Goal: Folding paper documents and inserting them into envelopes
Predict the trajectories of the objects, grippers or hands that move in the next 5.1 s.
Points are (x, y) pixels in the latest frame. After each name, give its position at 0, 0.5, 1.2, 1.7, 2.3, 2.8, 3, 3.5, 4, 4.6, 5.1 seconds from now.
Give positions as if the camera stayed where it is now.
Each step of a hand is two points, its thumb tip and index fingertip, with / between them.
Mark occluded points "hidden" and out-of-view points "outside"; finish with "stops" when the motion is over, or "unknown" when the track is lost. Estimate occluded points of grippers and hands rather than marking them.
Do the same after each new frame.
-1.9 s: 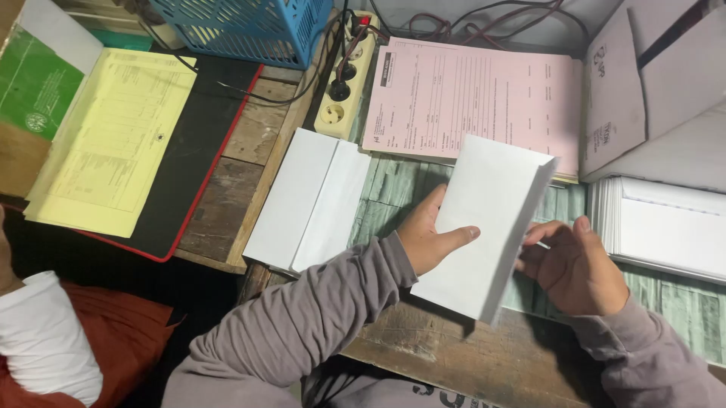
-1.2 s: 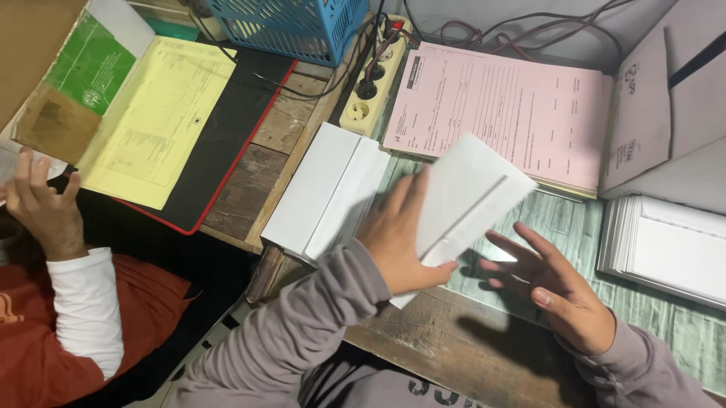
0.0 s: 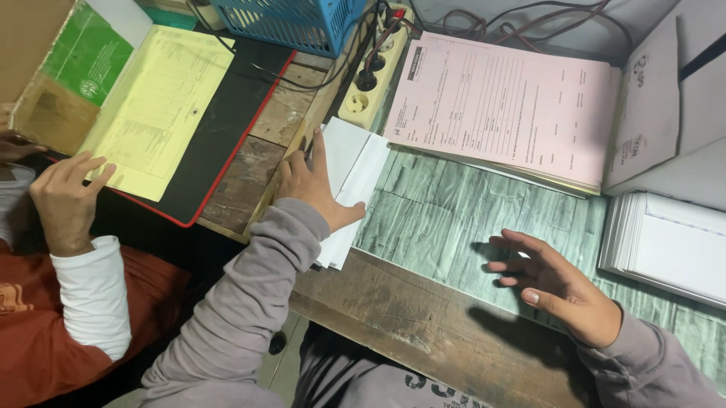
stack of white envelopes: (343, 197) (347, 199) (357, 170) (488, 219) (504, 207) (504, 207) (503, 215) (483, 243) (498, 240) (504, 244) (493, 250)
thin stack of white envelopes: hidden hidden hidden (342, 184) (342, 184) (342, 184) (342, 184) (344, 194) (344, 205) (352, 206) (372, 214)
left hand: (363, 205)/(317, 129) (365, 214)/(319, 133) (369, 212)/(322, 95) (470, 237)/(548, 223) (418, 198)/(411, 125) (434, 202)/(432, 170) (432, 200)/(428, 171) (376, 194)/(317, 141) (386, 198)/(332, 138) (385, 201)/(341, 131) (382, 173)/(389, 159)
right hand: (522, 290)/(503, 232) (517, 296)/(500, 238) (518, 293)/(501, 236) (542, 263)/(557, 238) (553, 247)/(588, 222) (564, 248)/(582, 222) (559, 243)/(584, 225) (546, 251)/(554, 226) (566, 246)/(582, 229) (575, 254)/(593, 243) (567, 250)/(576, 229)

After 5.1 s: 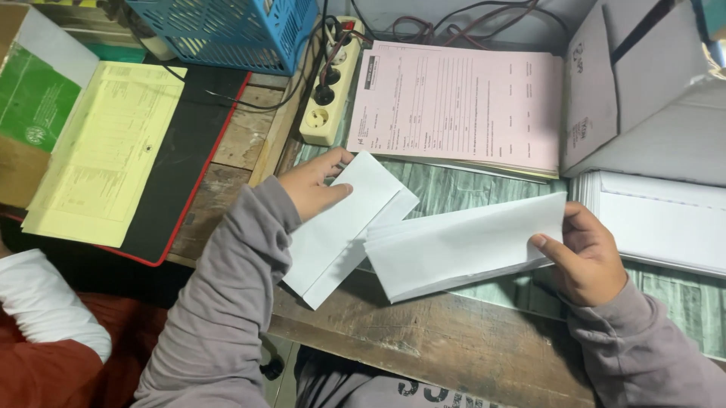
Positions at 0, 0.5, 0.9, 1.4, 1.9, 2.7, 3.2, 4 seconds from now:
stack of white envelopes: (467, 247) (476, 247) (507, 239) (499, 211) (498, 209) (457, 239) (459, 240) (461, 244)
thin stack of white envelopes: (344, 229) (458, 222) hidden hidden hidden hidden hidden hidden
left hand: (350, 186)/(356, 171) (469, 255)/(494, 176) (475, 238)/(542, 213) (438, 203)/(418, 145) (444, 205)/(430, 174) (422, 222)/(412, 165) (468, 301)/(505, 236) (446, 282)/(472, 200)
right hand: (537, 238)/(542, 216) (530, 235)/(535, 211) (541, 266)/(560, 208) (550, 226)/(589, 194) (570, 231)/(593, 198) (519, 247)/(529, 201) (522, 243)/(526, 206) (490, 295)/(498, 208)

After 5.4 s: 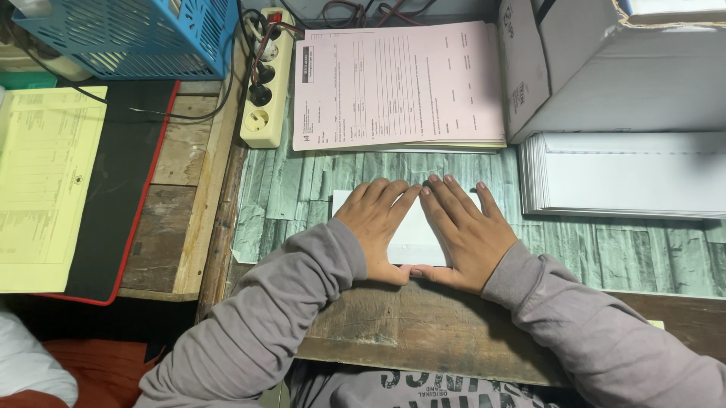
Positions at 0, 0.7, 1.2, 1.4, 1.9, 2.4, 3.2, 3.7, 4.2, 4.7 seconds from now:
stack of white envelopes: (413, 228) (409, 231) (401, 229) (404, 226) (407, 223) (404, 225) (265, 220) (249, 217) (243, 215) (234, 215)
left hand: (404, 273)/(417, 188) (408, 273)/(420, 187) (395, 213)/(397, 186) (414, 215)/(405, 188) (419, 202)/(403, 180) (409, 202)/(402, 196) (241, 207)/(227, 209) (234, 207)/(206, 203) (277, 226)/(255, 195) (283, 202)/(235, 167)

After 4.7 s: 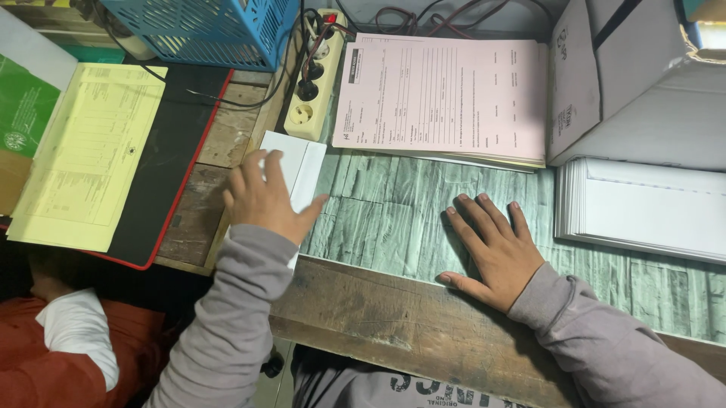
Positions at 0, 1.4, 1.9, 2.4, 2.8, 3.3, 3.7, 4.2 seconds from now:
pink printed form: (440, 94) (439, 113) (453, 172) (436, 180) (476, 150) (444, 199) (488, 187) (477, 206)
left hand: (317, 196)/(278, 157) (419, 164)/(420, 157) (478, 238)/(475, 245) (453, 239)/(449, 249) (402, 195)/(413, 189) (492, 257)/(490, 237) (453, 214)/(395, 132) (420, 188)/(425, 171)
right hand: (438, 276)/(445, 210) (467, 249)/(464, 226) (500, 223)/(488, 207) (470, 254)/(469, 267) (572, 199)/(612, 152) (458, 306)/(492, 202) (558, 213)/(575, 178) (559, 204)/(590, 175)

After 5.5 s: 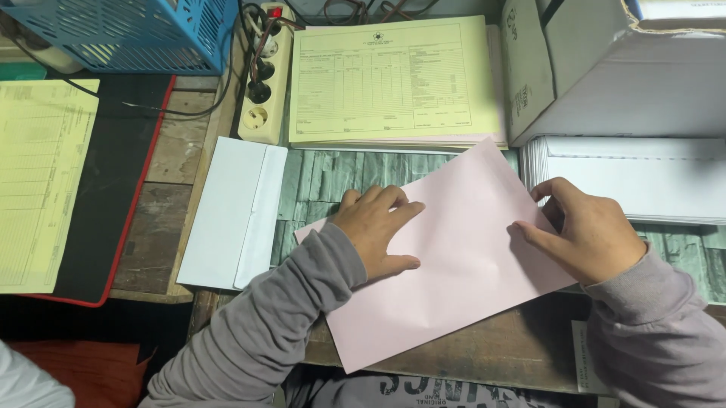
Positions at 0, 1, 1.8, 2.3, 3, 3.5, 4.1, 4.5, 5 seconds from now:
pink printed form: (437, 255) (397, 223) (394, 228) stops
left hand: (416, 263)/(420, 208) (406, 233)/(413, 177) (433, 268)/(428, 185) (431, 269)/(426, 185) (431, 272)/(423, 184) (430, 273)/(422, 185) (427, 270)/(426, 183) (425, 270)/(422, 183) (431, 271)/(422, 183)
right hand: (520, 229)/(537, 200) (461, 236)/(449, 206) (435, 283)/(422, 217) (442, 284)/(434, 206) (442, 279)/(440, 199) (442, 299)/(446, 215) (440, 267)/(458, 195) (446, 321)/(458, 233) (470, 260)/(472, 214)

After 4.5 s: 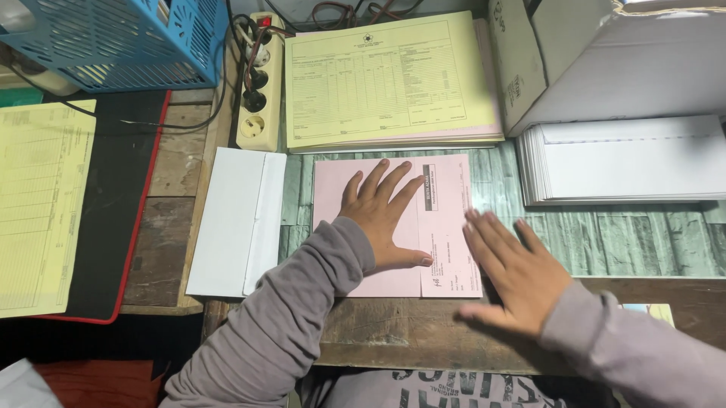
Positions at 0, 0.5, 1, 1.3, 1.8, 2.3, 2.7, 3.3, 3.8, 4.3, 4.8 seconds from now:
pink printed form: (396, 227) (397, 225) (398, 224) (422, 194) (436, 229) (433, 228) (437, 221) (424, 227) stops
left hand: (431, 264)/(422, 178) (437, 264)/(421, 177) (439, 261)/(420, 161) (382, 173)/(354, 115) (340, 178)/(351, 161) (434, 265)/(451, 222) (437, 266)/(435, 200) (409, 208)/(420, 153) (434, 255)/(433, 183) (435, 261)/(429, 185) (435, 262)/(430, 183)
right hand: (455, 312)/(460, 224) (475, 250)/(473, 204) (463, 238)/(498, 154) (500, 208)/(502, 183) (513, 223)/(488, 222) (489, 226)/(480, 205) (457, 242)/(454, 199) (449, 254)/(442, 214) (457, 262)/(451, 196) (463, 264)/(456, 193) (464, 263)/(460, 194)

